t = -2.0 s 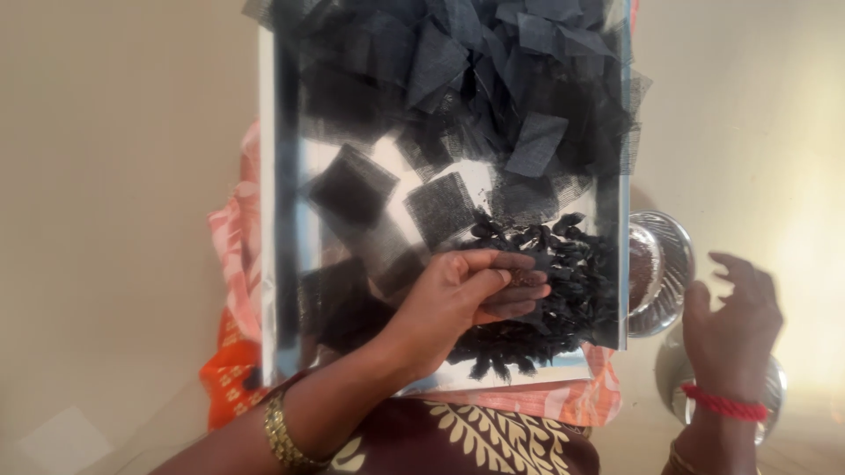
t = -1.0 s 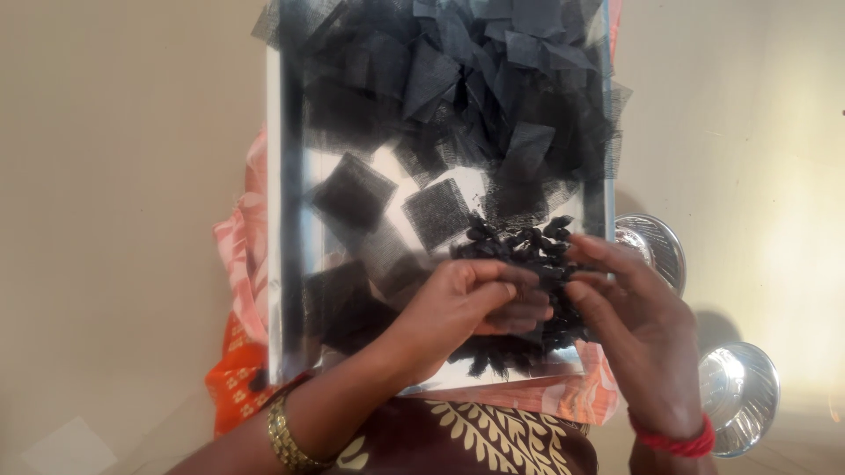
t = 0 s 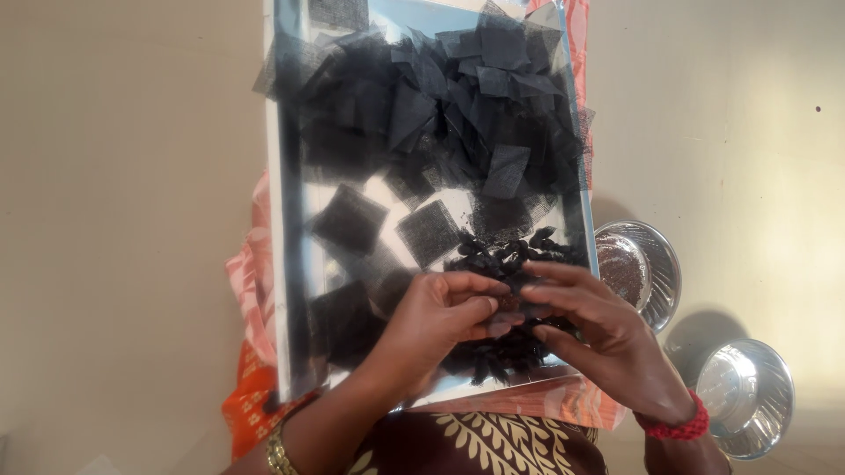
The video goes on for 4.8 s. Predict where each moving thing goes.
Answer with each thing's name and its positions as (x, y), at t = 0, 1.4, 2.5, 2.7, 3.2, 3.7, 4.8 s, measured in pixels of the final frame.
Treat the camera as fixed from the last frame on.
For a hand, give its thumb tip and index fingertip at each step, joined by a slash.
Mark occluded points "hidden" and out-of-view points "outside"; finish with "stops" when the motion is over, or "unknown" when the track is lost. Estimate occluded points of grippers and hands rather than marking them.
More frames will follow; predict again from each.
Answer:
black mesh fabric square: (511, 305) (505, 314) (530, 306) (528, 307) (511, 307) (521, 303) (541, 322)
left hand: (495, 298)/(509, 291) (495, 316)/(494, 312) (513, 302)/(521, 293) (514, 306)/(517, 296) (502, 301)/(503, 295) (509, 310)/(519, 294) (531, 333)/(533, 328)
right hand: (546, 329)/(530, 287) (519, 325)/(510, 305) (539, 307)/(530, 299) (535, 311)/(527, 301) (509, 333)/(499, 294) (534, 304)/(523, 295) (547, 314)/(541, 307)

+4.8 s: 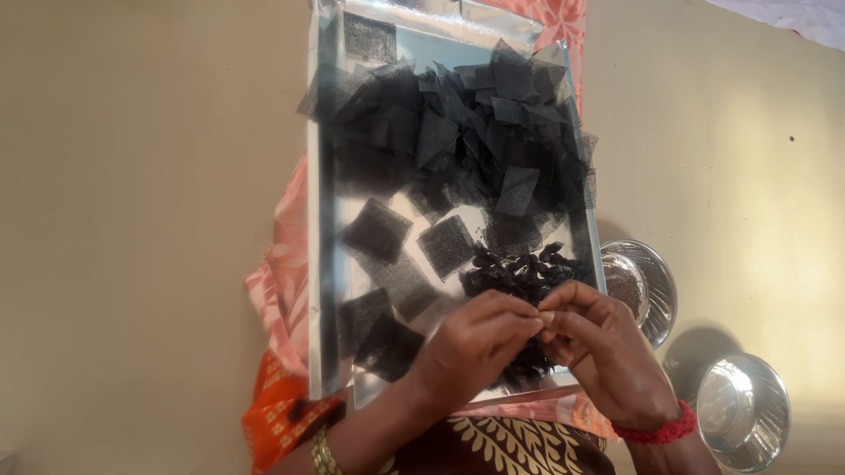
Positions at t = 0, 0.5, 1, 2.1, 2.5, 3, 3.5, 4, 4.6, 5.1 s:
black mesh fabric square: (543, 323) (520, 333) (542, 334) (531, 336) (531, 354) (550, 348) (522, 340) (535, 323) hidden hidden
black mesh fabric square: hidden hidden hidden hidden hidden hidden hidden hidden (450, 135) (522, 237)
left hand: (535, 332)/(536, 328) (516, 333)/(515, 324) (540, 355)/(537, 345) (523, 351)/(524, 339) (530, 354)/(530, 338) (550, 382)/(550, 365) (522, 347)/(520, 323) (526, 345)/(527, 329) (528, 333)/(538, 315) (499, 277)/(481, 231)
right hand: (548, 316)/(542, 310) (526, 350)/(513, 296) (552, 320)/(539, 304) (542, 341)/(540, 293) (546, 373)/(523, 317) (564, 345)/(537, 314) (537, 367)/(519, 309) (545, 307)/(539, 272) (459, 153)/(448, 132) (546, 237)/(540, 228)

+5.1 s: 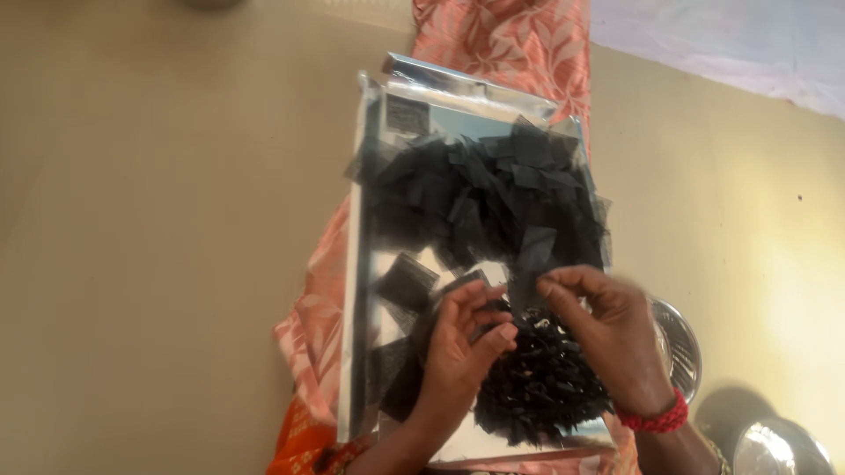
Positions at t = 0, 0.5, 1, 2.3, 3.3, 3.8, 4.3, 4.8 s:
black mesh fabric square: (526, 290) (531, 346) (519, 352) (530, 356) (520, 361) (521, 362) (528, 361) (541, 361)
left hand: (506, 330)/(487, 285) (528, 342)/(537, 332) (514, 341)/(524, 333) (520, 360)/(536, 353) (511, 353)/(527, 343) (510, 353)/(527, 343) (509, 355)/(525, 343) (513, 356)/(531, 347)
right hand: (548, 290)/(543, 282) (549, 341)/(541, 341) (628, 358)/(623, 343) (547, 354)/(533, 344) (541, 361)/(531, 349) (547, 362)/(533, 344) (652, 332)/(639, 320) (580, 391)/(576, 321)

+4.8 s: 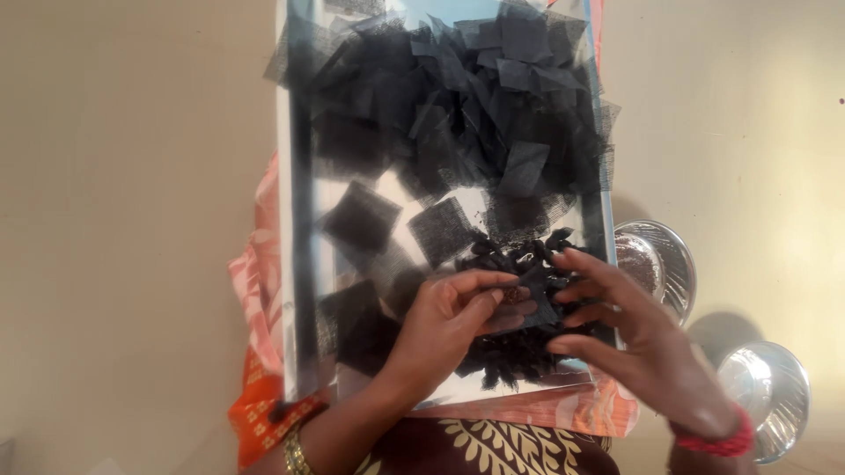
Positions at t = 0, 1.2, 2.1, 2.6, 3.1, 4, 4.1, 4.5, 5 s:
black mesh fabric square: (527, 298) (516, 306) (520, 301) (523, 292) (532, 295) (523, 308) (525, 306) (529, 313) (533, 320)
left hand: (496, 293)/(517, 282) (499, 304)/(510, 295) (518, 312)/(519, 294) (498, 293)/(510, 280) (518, 313)/(528, 281) (514, 308)/(525, 299) (514, 310)/(523, 296) (518, 326)/(519, 315) (524, 331)/(529, 323)
right hand: (569, 331)/(572, 254) (538, 307)/(529, 292) (532, 307)/(523, 295) (538, 307)/(528, 284) (545, 297)/(536, 288) (541, 319)/(528, 296) (550, 313)/(539, 294) (544, 315)/(533, 302) (546, 328)/(541, 299)

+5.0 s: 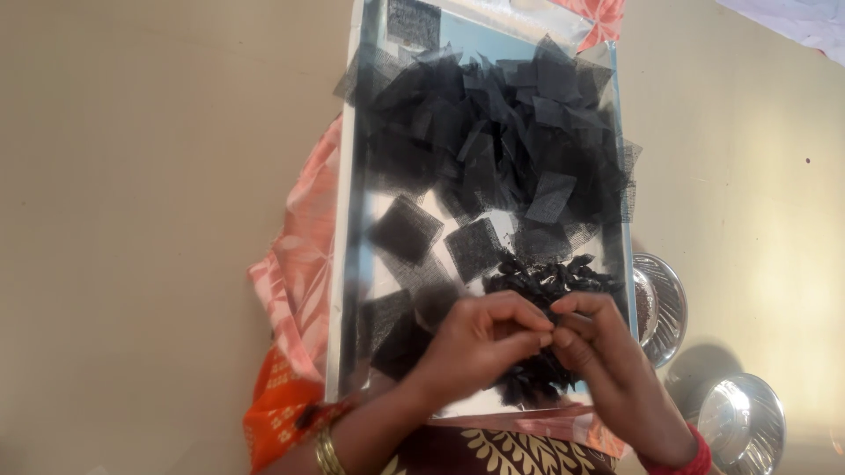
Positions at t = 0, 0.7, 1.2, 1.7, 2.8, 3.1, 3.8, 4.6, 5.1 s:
black mesh fabric square: (552, 331) (529, 343) (550, 340) (548, 344) hidden hidden hidden hidden hidden
black mesh fabric square: hidden hidden hidden hidden (537, 185) (541, 295) (523, 319) (530, 315) (536, 315)
left hand: (544, 341)/(549, 334) (537, 340)/(533, 340) (543, 352)/(545, 343) (543, 353)/(544, 350) (526, 306)/(530, 303) (536, 308)/(542, 286) (522, 307)/(530, 298) (523, 305)/(533, 294) (526, 304)/(537, 296)
right hand: (563, 340)/(559, 312) (553, 369)/(531, 315) (560, 337)/(553, 299) (552, 336)/(550, 310) (555, 199)/(548, 186) (557, 309)/(544, 294) (643, 296)/(644, 282) (614, 328)/(612, 317) (625, 316)/(608, 308)

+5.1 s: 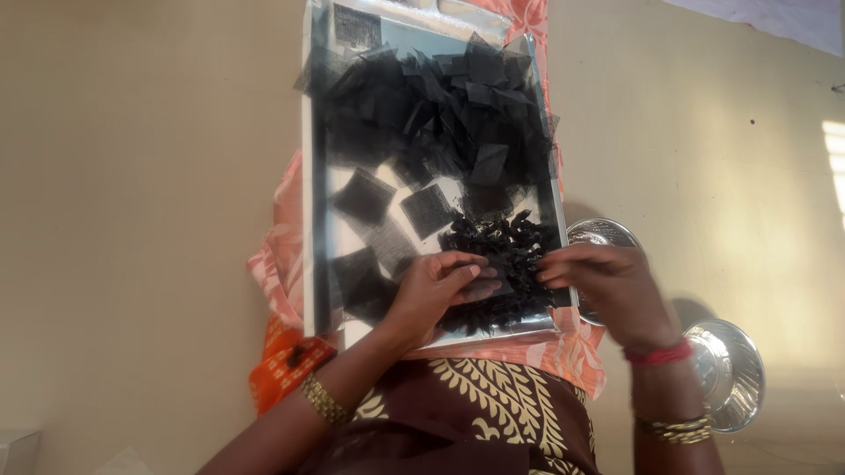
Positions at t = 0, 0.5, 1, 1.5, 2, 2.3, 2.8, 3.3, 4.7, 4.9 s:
left hand: (475, 269)/(487, 263) (472, 276)/(488, 262) (471, 277)/(487, 266) (473, 274)/(489, 265) (479, 283)/(495, 273) (476, 280)/(490, 271) (478, 278)/(486, 272) (482, 283)/(482, 276) stops
right hand: (564, 266)/(549, 262) (498, 270)/(488, 263) (499, 272)/(489, 261) (555, 295)/(543, 263) (507, 290)/(497, 276) (506, 286)/(497, 276) (504, 289)/(495, 279) (499, 291)/(491, 275) (502, 284)/(492, 273) (499, 291)/(487, 273)

